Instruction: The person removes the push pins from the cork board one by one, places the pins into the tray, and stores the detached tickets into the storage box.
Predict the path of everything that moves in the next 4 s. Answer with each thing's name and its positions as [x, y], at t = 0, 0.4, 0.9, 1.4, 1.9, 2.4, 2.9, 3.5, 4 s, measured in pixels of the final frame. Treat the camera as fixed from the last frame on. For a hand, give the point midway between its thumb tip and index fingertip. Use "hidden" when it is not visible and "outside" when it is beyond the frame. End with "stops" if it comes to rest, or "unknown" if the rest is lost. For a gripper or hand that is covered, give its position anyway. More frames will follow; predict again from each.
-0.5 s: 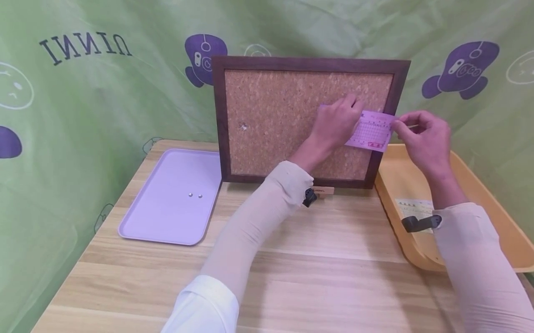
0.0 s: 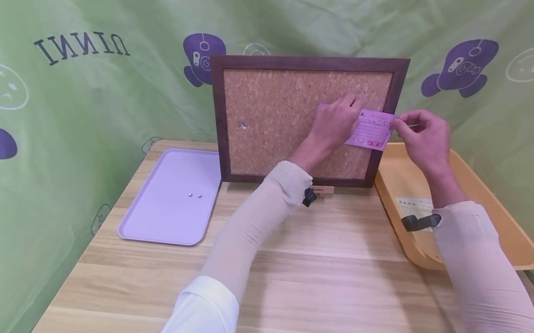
pink paper ticket: [357, 128] [357, 128] [357, 128] [355, 129] [359, 132] [364, 137] [373, 145] [390, 155] [402, 165]
left hand: [362, 106] [362, 109] [361, 114] [349, 118] [330, 123] [305, 134] [264, 141] [223, 154] [199, 167]
right hand: [398, 121] [398, 122] [398, 122] [398, 123] [402, 127] [412, 133] [424, 143] [442, 153] [454, 161]

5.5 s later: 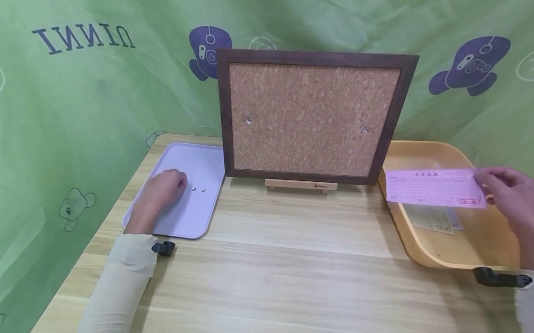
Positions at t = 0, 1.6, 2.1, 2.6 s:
pink paper ticket: [435, 188] hidden [438, 220] [436, 221]

